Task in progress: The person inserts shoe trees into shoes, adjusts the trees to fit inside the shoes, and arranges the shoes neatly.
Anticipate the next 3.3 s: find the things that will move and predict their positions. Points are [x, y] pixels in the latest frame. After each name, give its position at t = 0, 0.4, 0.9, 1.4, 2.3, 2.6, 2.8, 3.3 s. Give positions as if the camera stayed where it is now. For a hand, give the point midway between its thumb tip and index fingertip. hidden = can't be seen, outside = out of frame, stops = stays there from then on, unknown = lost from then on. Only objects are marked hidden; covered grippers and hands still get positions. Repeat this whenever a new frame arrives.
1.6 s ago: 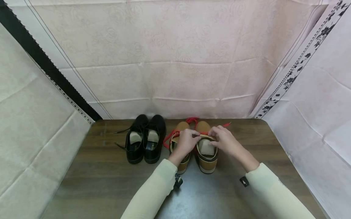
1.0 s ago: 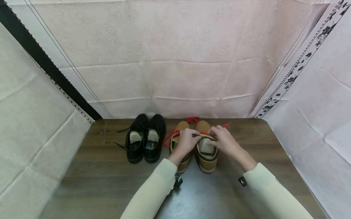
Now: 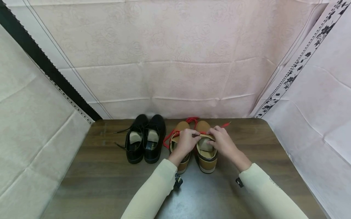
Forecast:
tan shoe with red laces: [206, 151] [206, 150] [206, 150] [206, 149] [204, 149] [202, 148] [200, 147] [195, 142]
tan shoe with red laces: [177, 141] [177, 141] [177, 141] [177, 141] [180, 148] [180, 147] [181, 147] [176, 142]
left hand: [200, 136] [200, 136] [201, 136] [196, 132] [172, 142] [172, 143] [172, 143] [168, 137]
right hand: [206, 139] [206, 139] [207, 139] [213, 140] [212, 144] [209, 145] [207, 144] [201, 139]

